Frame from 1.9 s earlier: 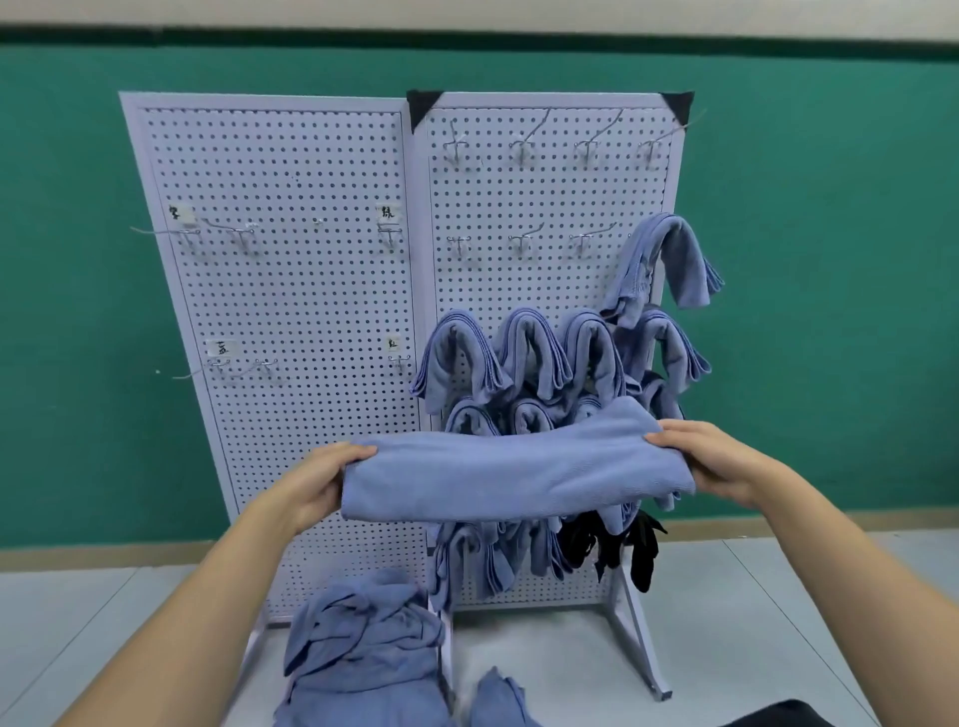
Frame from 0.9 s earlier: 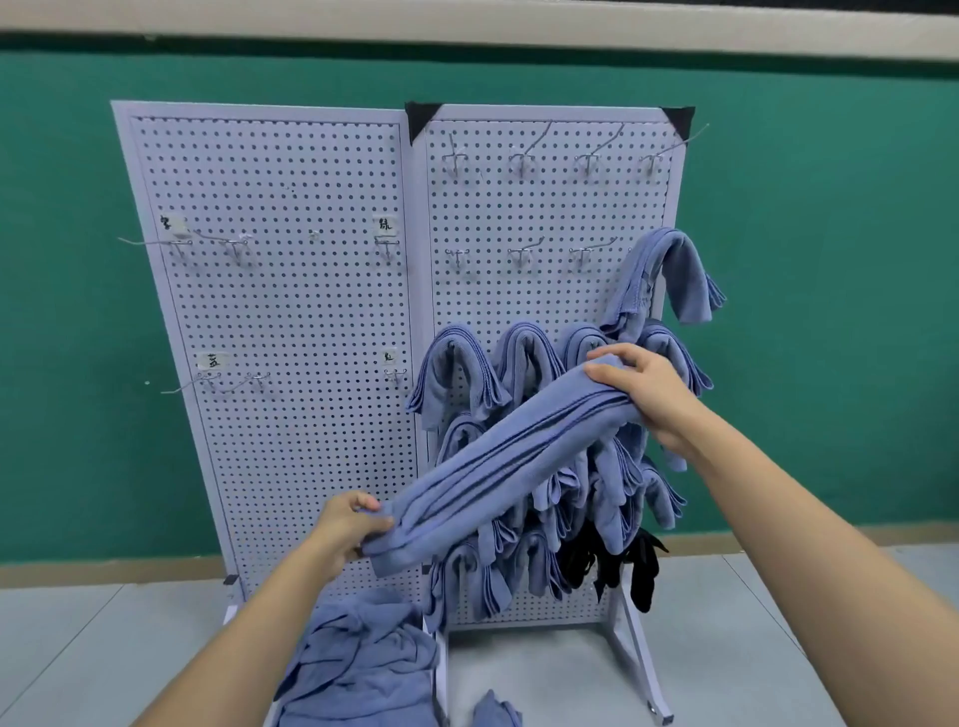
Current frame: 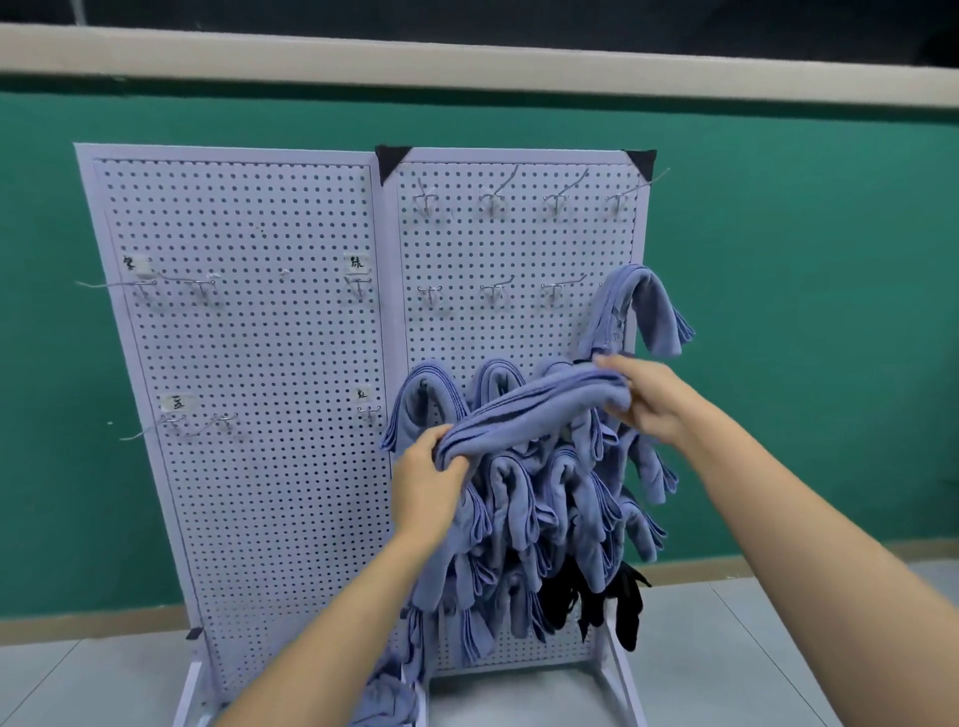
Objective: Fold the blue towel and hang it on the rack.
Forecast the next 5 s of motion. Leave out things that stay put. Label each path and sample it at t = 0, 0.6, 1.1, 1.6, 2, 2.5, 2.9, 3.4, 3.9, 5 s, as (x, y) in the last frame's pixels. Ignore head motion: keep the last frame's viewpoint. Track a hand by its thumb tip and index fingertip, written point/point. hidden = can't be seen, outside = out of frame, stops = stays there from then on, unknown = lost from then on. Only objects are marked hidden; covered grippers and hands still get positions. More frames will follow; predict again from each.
blue towel: (472, 435) (571, 340) (598, 239) (582, 280) (582, 281) (556, 345) stops
blue towel: outside outside outside outside outside outside outside outside (457, 726) (444, 525)
left hand: (459, 451)/(461, 427) (548, 354)/(557, 348) (555, 251)/(573, 253) (553, 303)/(561, 275) (556, 317)/(545, 295) (468, 501)/(472, 512) (409, 725)/outside outside outside (475, 565)/(467, 543)
right hand: (591, 363)/(589, 369) (593, 361)/(576, 325) (624, 250)/(611, 237) (605, 307)/(590, 297) (596, 320)/(603, 289) (535, 518)/(532, 504) (488, 725)/(485, 720) outside outside (459, 408)/(444, 409)

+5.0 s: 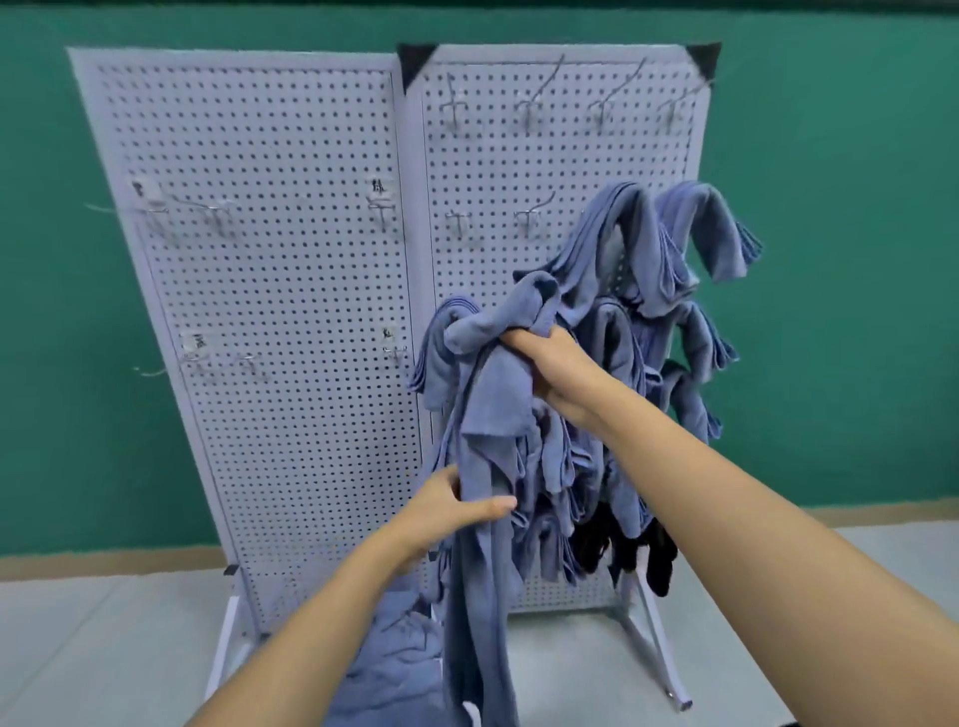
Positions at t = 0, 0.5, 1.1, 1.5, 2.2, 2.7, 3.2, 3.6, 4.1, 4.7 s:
blue towel: (487, 450) (476, 553) (479, 579) (492, 622) (491, 597) (491, 606) (491, 605) (487, 607) (498, 542) (479, 510)
left hand: (515, 498)/(505, 478) (461, 457)/(475, 460) (414, 480)/(414, 532) (386, 474)/(406, 503) (410, 498)/(418, 481) (400, 504)/(413, 505) (384, 502)/(395, 510) (373, 484)/(370, 494) (395, 450)/(393, 443) (347, 404)/(348, 419)
right hand: (497, 332)/(481, 334) (493, 465)/(469, 494) (567, 451)/(574, 483) (565, 534)/(560, 530) (567, 530)/(553, 534) (566, 498)/(562, 499) (586, 481)/(593, 507) (594, 474)/(601, 486) (603, 427)/(602, 428) (607, 406)/(616, 415)

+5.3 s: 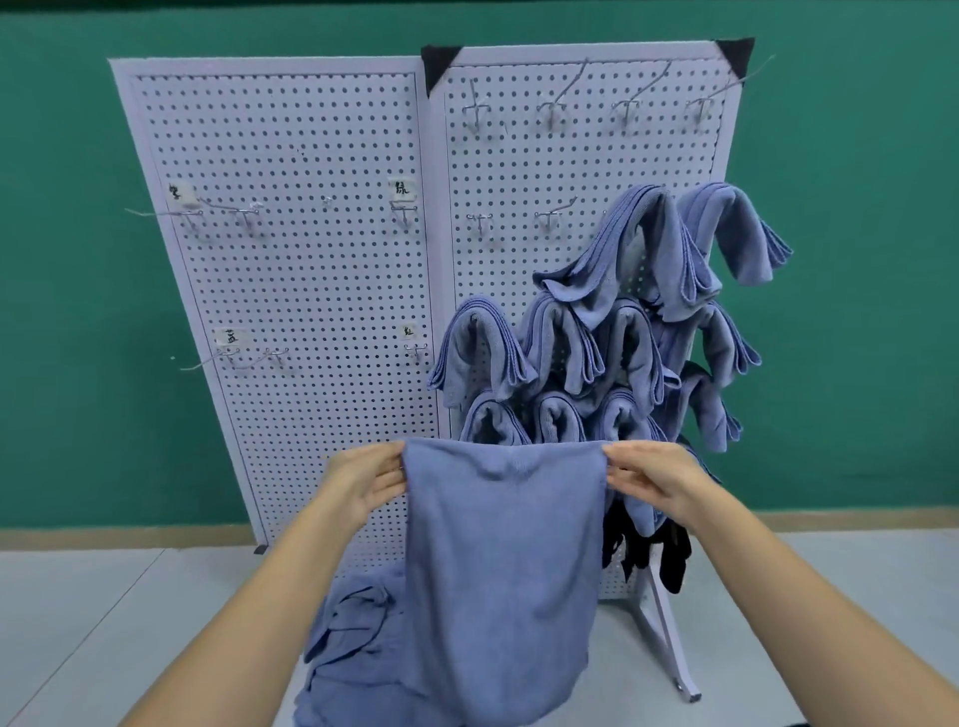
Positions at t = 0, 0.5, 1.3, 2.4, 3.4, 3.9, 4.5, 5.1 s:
blue towel: (503, 570) (516, 574) (509, 538) (534, 502) (552, 457) (540, 392) (542, 410) (543, 400)
left hand: (409, 449)/(409, 451) (498, 448)/(510, 445) (474, 429)/(488, 424) (440, 474)/(456, 485) (431, 422)/(433, 421) (366, 374)/(395, 363) (443, 460)/(428, 444) (575, 397)/(506, 361)
right hand: (602, 454)/(599, 453) (516, 451)/(517, 452) (525, 452)/(530, 451) (498, 380)/(522, 395) (693, 431)/(705, 442) (716, 379)/(696, 367) (646, 297)/(646, 287) (534, 251)/(540, 261)

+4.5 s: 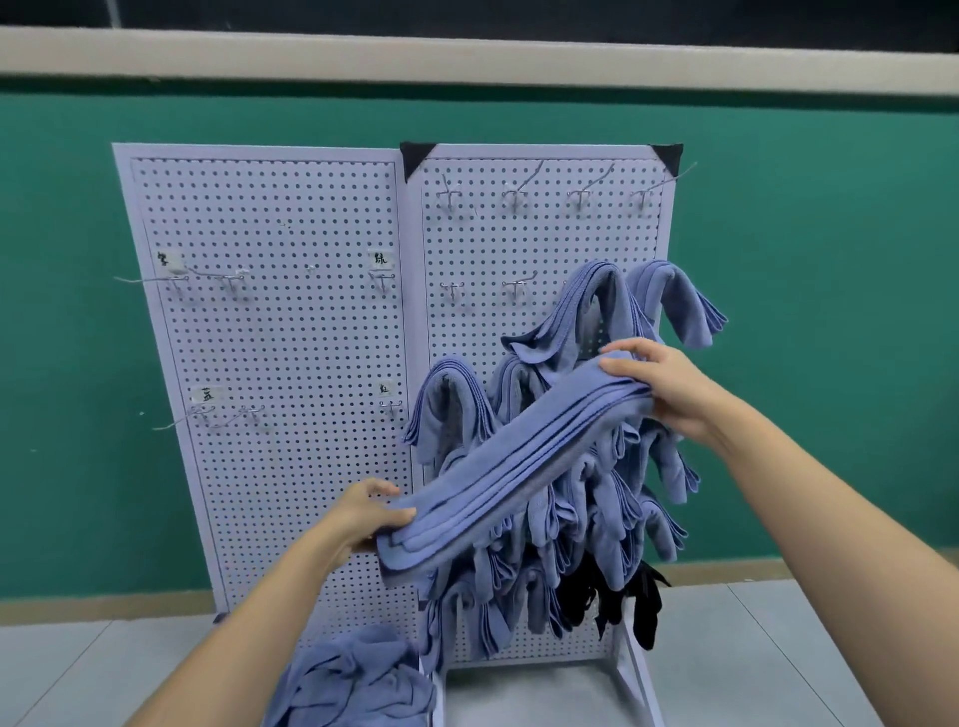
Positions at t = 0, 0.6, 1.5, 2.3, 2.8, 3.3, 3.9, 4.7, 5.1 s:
blue towel: (512, 465) (509, 455) (531, 359) (530, 250) (530, 300) (528, 317) stops
blue towel with printed logo: (352, 675) (352, 675) (352, 675) (352, 675) (352, 675) (352, 675) (352, 675) (322, 574) (284, 489)
left hand: (414, 518)/(400, 503) (538, 456)/(475, 421) (523, 367)/(523, 369) (492, 265)/(500, 273) (517, 326)/(512, 300) (423, 454)/(424, 464) (304, 648)/(308, 655) (335, 651)/(336, 654) (327, 516)/(336, 518)
right hand: (598, 364)/(598, 356) (498, 324)/(504, 332) (559, 361)/(540, 346) (565, 253)/(567, 262) (543, 334)/(548, 306) (494, 486)/(492, 475) (381, 646)/(373, 650) (377, 653)/(360, 647) (353, 553)/(342, 523)

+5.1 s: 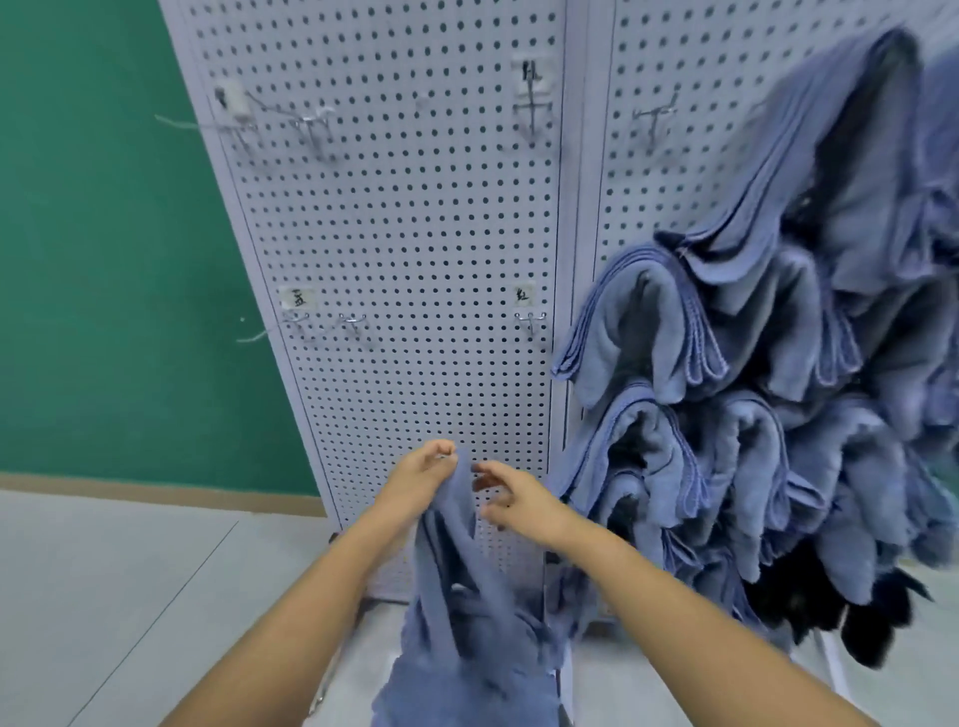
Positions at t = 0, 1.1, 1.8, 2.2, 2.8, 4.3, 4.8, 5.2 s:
blue towel with printed logo: (457, 577) (731, 619) (780, 571) (795, 473) (800, 500) (760, 659) (764, 708) (735, 652)
left hand: (451, 461)/(463, 465) (748, 389)/(758, 416) (702, 320)/(693, 357) (561, 328)/(585, 353) (565, 297)/(550, 284) (668, 420)/(677, 427) (756, 446)/(750, 447) (707, 459)/(738, 460)
right hand: (484, 509)/(467, 468) (809, 373)/(779, 351) (948, 316)/(898, 327) outside outside (798, 433)/(805, 440) (766, 469)/(724, 463) (773, 530)/(749, 427)

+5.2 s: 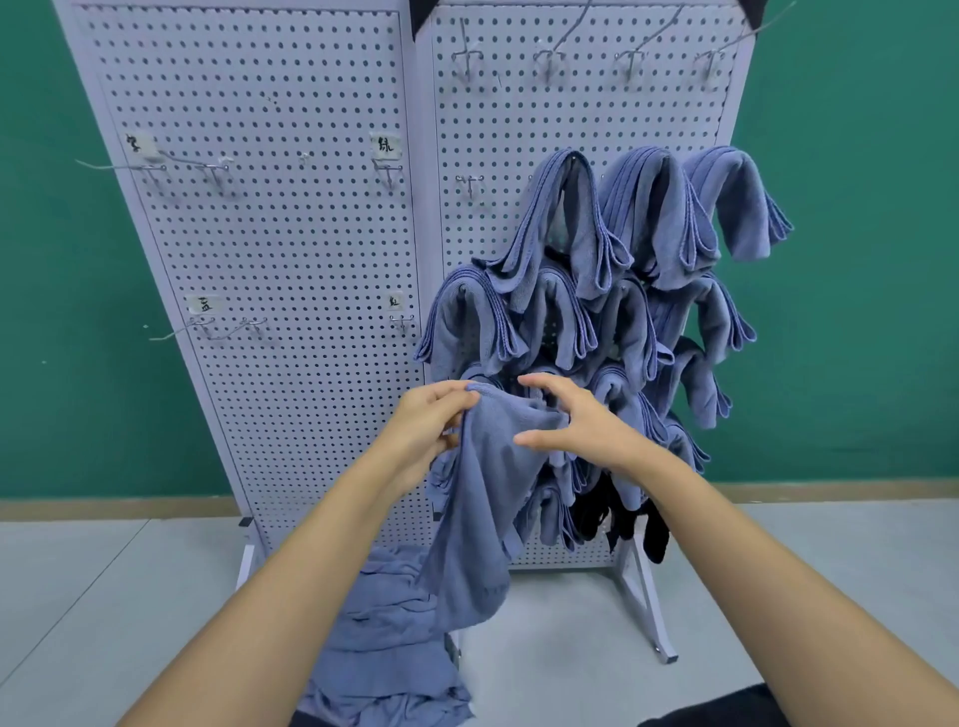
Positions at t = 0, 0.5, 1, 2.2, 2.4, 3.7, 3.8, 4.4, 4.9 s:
blue towel with printed logo: (484, 502) (507, 490) (501, 467) (519, 375) (517, 338) (484, 316) (474, 304) (476, 260) (467, 119)
left hand: (477, 398)/(494, 397) (474, 406)/(473, 390) (471, 365)/(469, 354) (385, 349)/(403, 349) (363, 340)/(386, 316) (510, 352)/(453, 307) (457, 342)/(448, 308) (453, 260)/(464, 248) (415, 125)/(448, 112)
right hand: (513, 436)/(513, 381) (510, 391)/(513, 392) (505, 378)/(537, 373) (654, 361)/(652, 362) (660, 336)/(650, 318) (510, 198)/(512, 206) (551, 205)/(542, 220) (510, 270)/(494, 232) (517, 128)/(498, 107)

